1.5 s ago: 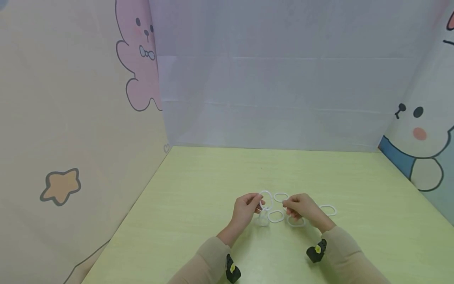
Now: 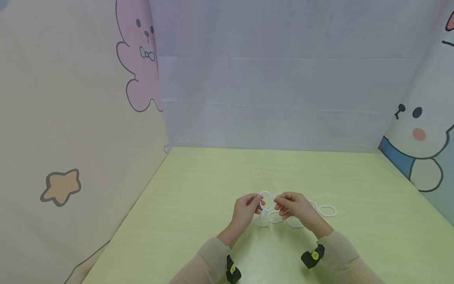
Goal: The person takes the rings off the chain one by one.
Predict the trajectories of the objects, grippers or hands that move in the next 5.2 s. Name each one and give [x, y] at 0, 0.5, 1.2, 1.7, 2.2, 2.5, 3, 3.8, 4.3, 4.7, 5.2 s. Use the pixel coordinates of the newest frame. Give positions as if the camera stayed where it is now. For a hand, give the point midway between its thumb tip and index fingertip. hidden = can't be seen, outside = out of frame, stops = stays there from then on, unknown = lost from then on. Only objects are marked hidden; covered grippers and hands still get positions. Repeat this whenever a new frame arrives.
white plastic ring: hidden hidden hidden [267, 199] [270, 196] [272, 195] [273, 196] [274, 202] [276, 206] stops
left hand: [261, 198] [261, 197] [261, 198] [265, 202] [268, 204] [267, 205] [266, 203] [265, 202] stops

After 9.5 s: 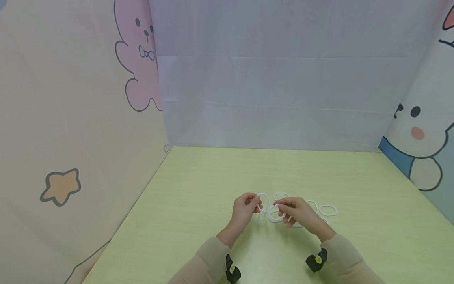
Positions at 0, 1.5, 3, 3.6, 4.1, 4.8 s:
white plastic ring: [276, 212] [279, 223] [281, 232] [281, 234] [280, 235] [279, 237]
right hand: [274, 206] [276, 217] [278, 226] [279, 227] stops

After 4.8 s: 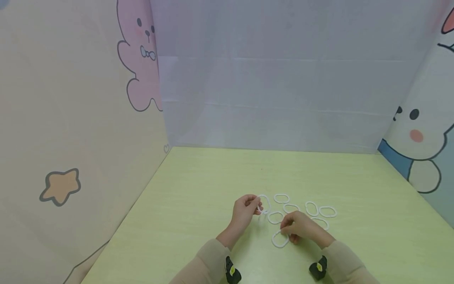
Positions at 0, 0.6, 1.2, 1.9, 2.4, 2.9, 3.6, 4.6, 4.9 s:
right hand: [280, 232] [281, 221] [280, 213] [277, 207] [273, 207] [270, 208] [266, 214] [271, 212] [271, 212]

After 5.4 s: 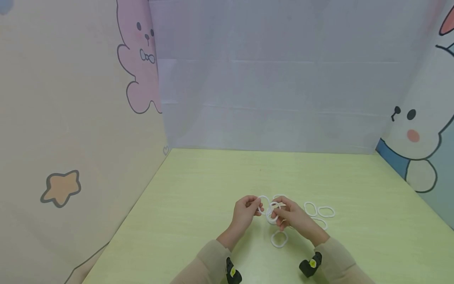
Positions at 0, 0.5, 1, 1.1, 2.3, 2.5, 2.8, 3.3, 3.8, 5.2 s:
white plastic ring: [263, 206] [264, 206] [264, 207] [264, 207] [265, 208] [265, 208] [264, 208] [262, 208] [259, 210] [257, 213]
white plastic ring: [275, 211] [275, 211] [275, 212] [274, 211] [275, 211] [275, 211] [276, 209] [276, 210] [278, 210] [288, 211]
left hand: [260, 200] [260, 201] [261, 201] [261, 202] [261, 202] [261, 202] [260, 202] [258, 202] [256, 203] [254, 207]
right hand: [271, 208] [271, 205] [272, 205] [272, 204] [270, 207] [271, 206] [272, 204] [274, 203] [277, 203] [285, 205]

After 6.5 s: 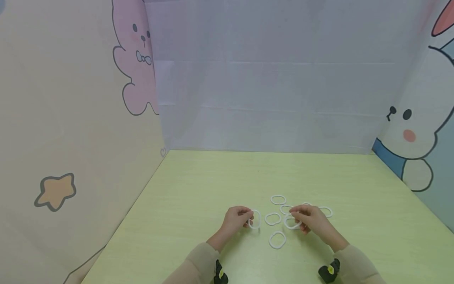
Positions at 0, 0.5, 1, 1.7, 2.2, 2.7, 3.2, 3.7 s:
white plastic ring: [254, 219] [253, 223] [253, 226] [255, 229] stops
white plastic ring: [292, 220] [292, 224] [293, 227] [295, 232] [296, 234] [297, 235] [298, 236] [299, 238]
left hand: [252, 213] [252, 216] [253, 220] [254, 224] stops
right hand: [290, 213] [290, 217] [289, 219] [291, 224] [293, 227] [295, 228] [296, 230] [297, 232]

